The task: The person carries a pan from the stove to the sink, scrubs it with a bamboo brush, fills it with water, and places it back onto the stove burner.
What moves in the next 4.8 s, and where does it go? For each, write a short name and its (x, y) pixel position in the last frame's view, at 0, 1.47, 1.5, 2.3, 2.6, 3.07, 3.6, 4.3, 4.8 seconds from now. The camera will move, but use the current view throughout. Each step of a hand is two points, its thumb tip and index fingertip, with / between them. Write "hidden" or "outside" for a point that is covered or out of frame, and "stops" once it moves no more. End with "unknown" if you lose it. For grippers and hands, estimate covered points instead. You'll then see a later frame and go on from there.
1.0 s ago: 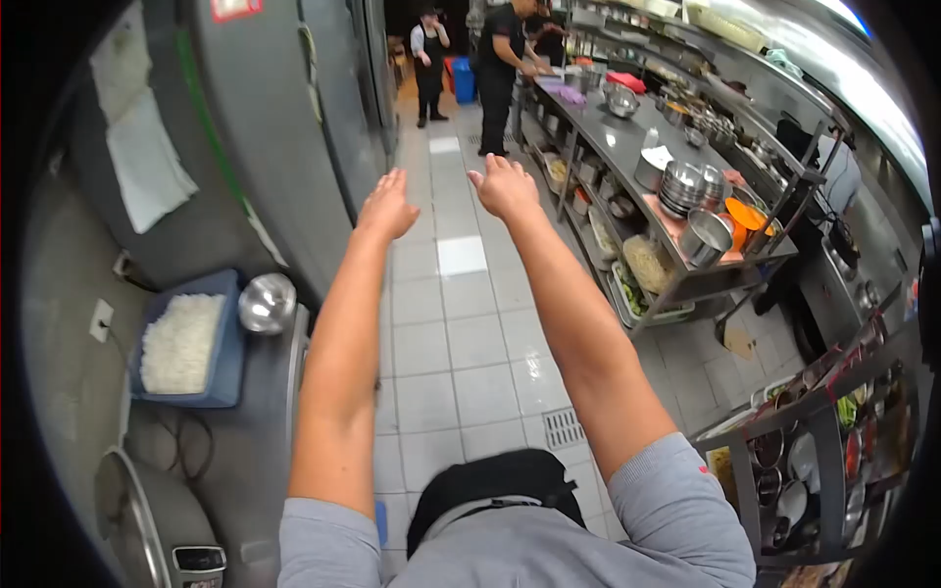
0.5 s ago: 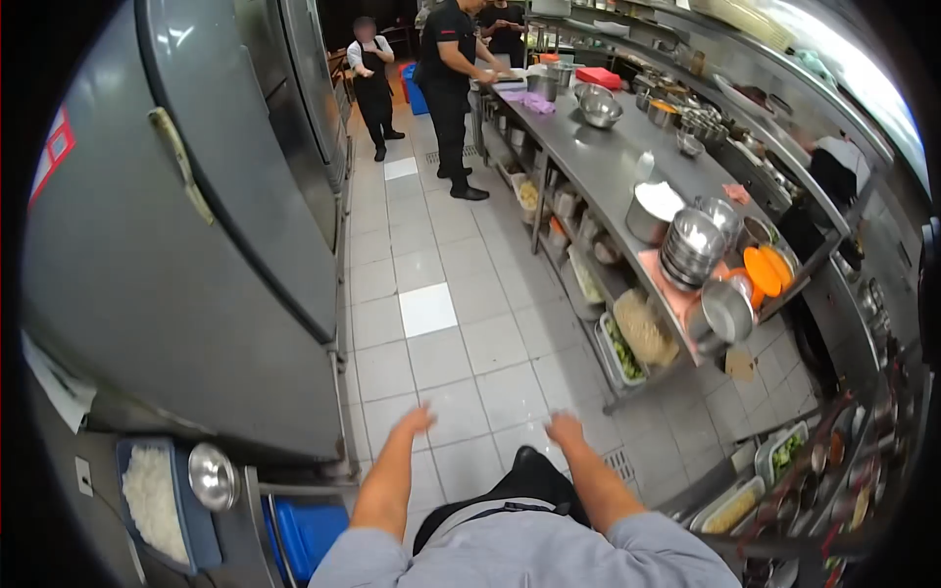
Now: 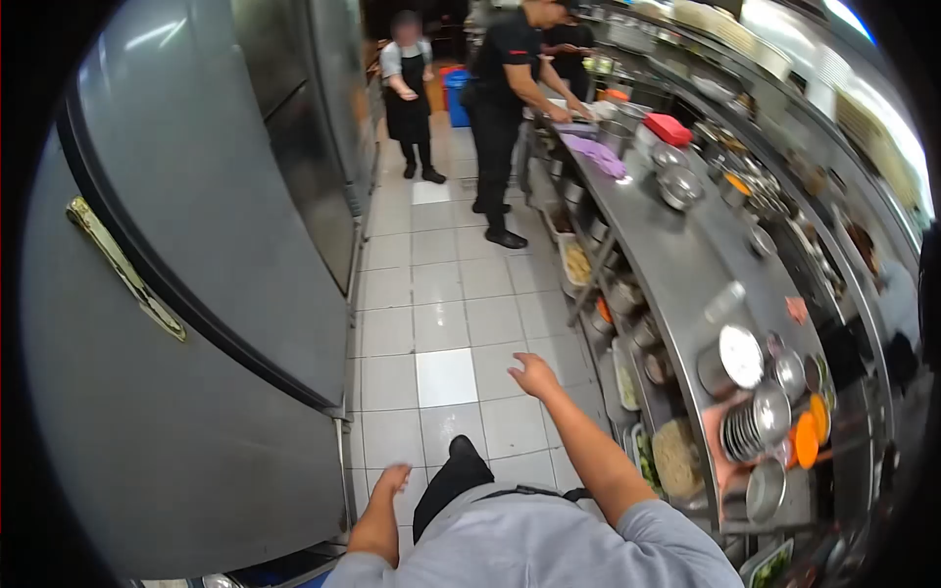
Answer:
left hand: (412, 469)/(411, 471) (358, 186)/(360, 189) (358, 182)/(360, 186) (375, 164)/(374, 170) (382, 145)/(382, 151) (398, 137)/(398, 142) (403, 115)/(403, 121) (394, 96)/(395, 100) (401, 81)/(402, 85)
right hand: (512, 372)/(519, 357) (439, 196)/(445, 200) (443, 200)/(450, 205) (432, 135)/(435, 139) (424, 157)/(427, 162) (424, 126)/(428, 131) (413, 103)/(414, 108) (429, 106)/(429, 109) (414, 86)/(415, 88)

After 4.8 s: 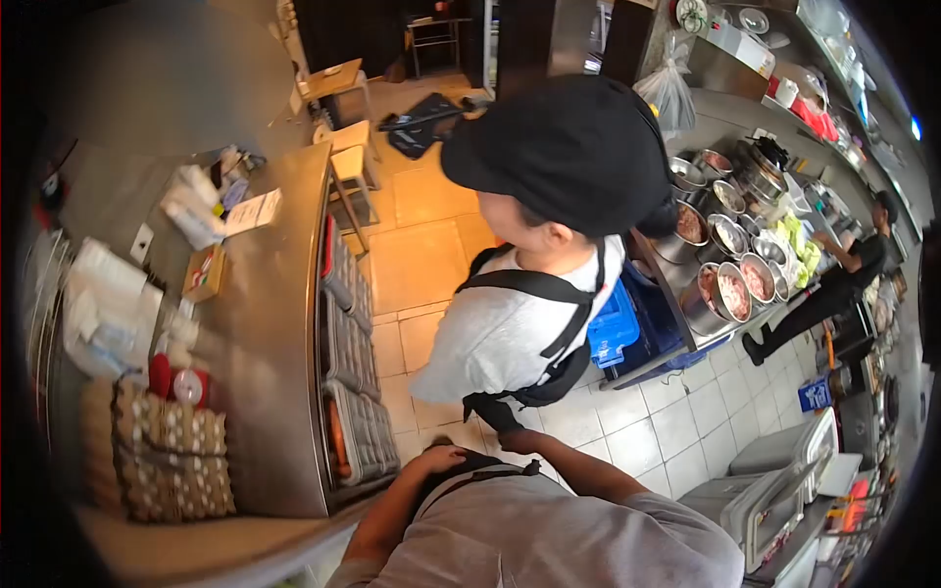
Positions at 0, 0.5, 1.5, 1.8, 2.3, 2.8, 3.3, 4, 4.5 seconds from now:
left hand: (466, 461)/(464, 454) (420, 380)/(426, 378) (479, 228)/(479, 232) (484, 187)/(484, 191) (455, 117)/(448, 115) (436, 49)/(430, 39) (417, 48)/(412, 38) (424, 97)/(421, 102) (437, 68)/(433, 69)
right hand: (506, 452)/(505, 445) (501, 379)/(505, 371) (509, 207)/(514, 210) (491, 188)/(498, 192) (463, 98)/(471, 92) (450, 46)/(455, 39) (429, 45)/(434, 38) (478, 100)/(476, 106) (466, 52)/(471, 53)

